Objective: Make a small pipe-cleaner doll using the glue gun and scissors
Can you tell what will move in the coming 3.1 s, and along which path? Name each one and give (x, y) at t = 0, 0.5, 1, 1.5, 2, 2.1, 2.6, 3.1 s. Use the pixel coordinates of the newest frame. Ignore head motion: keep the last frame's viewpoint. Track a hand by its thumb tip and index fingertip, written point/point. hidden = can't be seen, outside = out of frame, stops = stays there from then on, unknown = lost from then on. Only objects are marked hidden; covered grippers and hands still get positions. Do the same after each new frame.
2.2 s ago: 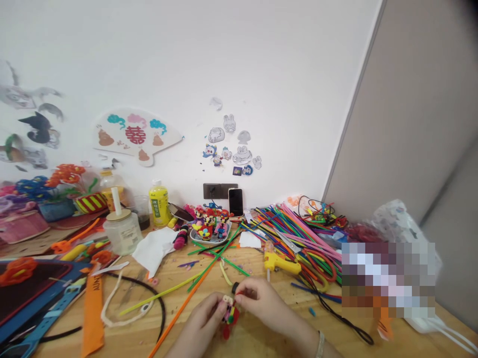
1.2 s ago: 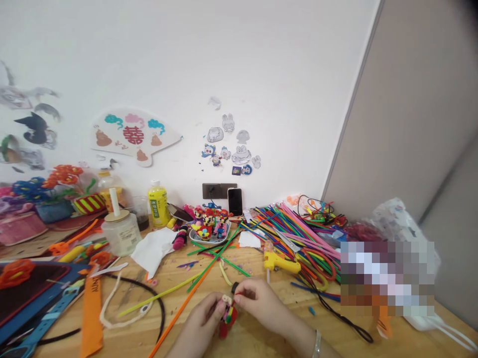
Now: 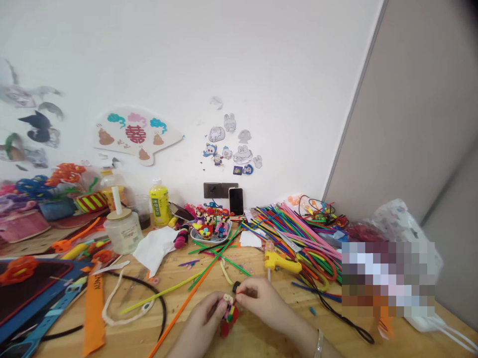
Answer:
small multicolored pipe-cleaner doll: (231, 310) (231, 310) (231, 310) (230, 310) (230, 309) (230, 309) (230, 303) (229, 297)
left hand: (231, 299)/(232, 313) (232, 299)/(232, 312) (232, 300)/(232, 312) (231, 299)/(232, 310) (230, 299)/(231, 308) (231, 300)/(231, 310) (228, 296)/(228, 306) (231, 307)/(230, 292)
right hand: (237, 299)/(236, 305) (237, 299)/(235, 307) (237, 299)/(235, 307) (238, 300)/(237, 307) (238, 301)/(237, 308) (238, 300)/(237, 307) (242, 277)/(239, 290) (236, 287)/(234, 290)

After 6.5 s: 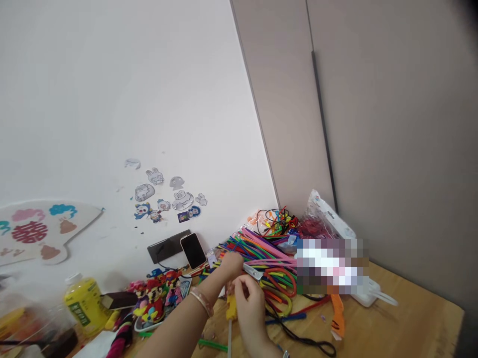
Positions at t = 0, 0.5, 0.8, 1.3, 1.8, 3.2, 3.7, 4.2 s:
short red pipe cleaner: hidden (222, 256) (200, 318) outside outside outside outside outside
left hand: (247, 264)/(247, 258) (220, 242)/(221, 241) (191, 306)/(185, 312) outside outside outside outside outside
right hand: (238, 281)/(233, 290) (233, 282)/(230, 283) (198, 325)/(198, 319) outside outside outside outside outside

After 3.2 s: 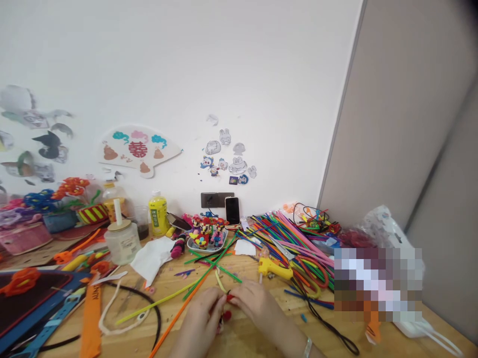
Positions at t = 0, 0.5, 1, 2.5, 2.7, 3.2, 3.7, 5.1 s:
left hand: (228, 297)/(226, 317) (217, 304)/(222, 320) (225, 298)/(222, 317) (237, 305)/(236, 314) (235, 302)/(238, 304) (232, 302)/(234, 317) (227, 301)/(231, 312) (222, 304)/(231, 311)
right hand: (232, 299)/(227, 302) (233, 297)/(231, 304) (232, 294)/(235, 305) (232, 304)/(234, 308) (238, 294)/(233, 293) (229, 298)/(229, 300) (231, 298)/(230, 303) (232, 299)/(230, 306)

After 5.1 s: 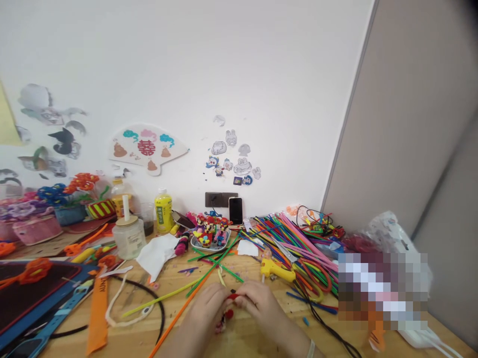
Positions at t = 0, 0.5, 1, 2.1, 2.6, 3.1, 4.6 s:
small multicolored pipe-cleaner doll: (226, 317) (226, 317) (224, 317) (231, 298) (236, 296) (237, 293) (219, 315)
short red pipe cleaner: (232, 296) (232, 297) (235, 297) (236, 292) (237, 288) (239, 286) (229, 298)
left hand: (226, 302)/(234, 309) (230, 297)/(232, 310) (226, 301)/(221, 307) (232, 308)/(232, 287) (233, 299)/(227, 275) (233, 294)/(233, 290) (225, 284)/(221, 301)
right hand: (235, 298)/(233, 304) (234, 297)/(232, 304) (237, 294)/(234, 298) (242, 290)/(238, 296) (243, 288)/(241, 294) (243, 287)/(243, 294) (275, 274)/(270, 256)

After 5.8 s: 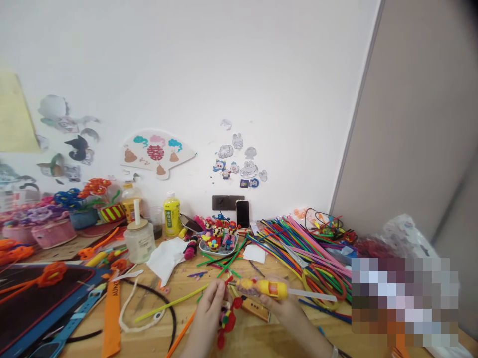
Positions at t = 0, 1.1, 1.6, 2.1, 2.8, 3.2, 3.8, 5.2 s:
small multicolored pipe-cleaner doll: (226, 317) (226, 320) (226, 320) (228, 324) (238, 337) (240, 330) (241, 330) (235, 312)
short red pipe cleaner: (228, 281) (228, 282) (227, 282) (232, 286) (244, 294) (245, 296) (245, 297) (243, 311)
yellow hot glue gun: (267, 288) (270, 287) (271, 285) (270, 281) (295, 274) stops
left hand: (229, 282)/(229, 301) (229, 282)/(231, 301) (228, 282)/(230, 302) (232, 284)/(234, 306) (243, 295)/(243, 314) (244, 297)/(242, 314) (244, 298)/(243, 316) (230, 285)/(238, 298)
right hand: (258, 294)/(259, 298) (260, 292)/(261, 288) (262, 292)/(264, 280) (262, 283)/(266, 287) (259, 281)/(256, 283) (246, 299)/(245, 300) (247, 297)/(246, 302) (247, 312)/(247, 315)

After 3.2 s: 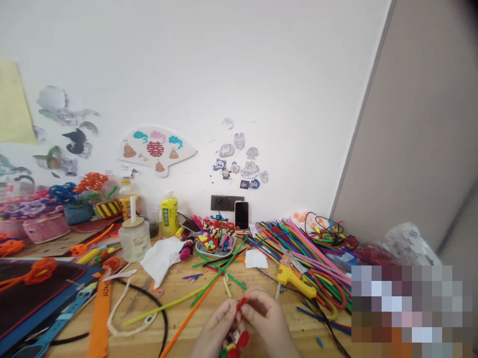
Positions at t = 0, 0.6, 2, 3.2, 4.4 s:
small multicolored pipe-cleaner doll: (235, 340) (236, 341) (230, 320) (230, 315) (230, 312)
short red pipe cleaner: (241, 303) (241, 304) (239, 319) (237, 314) (239, 311)
left hand: (241, 305)/(238, 322) (241, 306)/(238, 324) (226, 291)/(233, 304) unknown
right hand: (243, 307)/(241, 308) (244, 304)/(242, 309) (243, 320)/(242, 323) (243, 315)/(240, 320) (242, 312)/(241, 317)

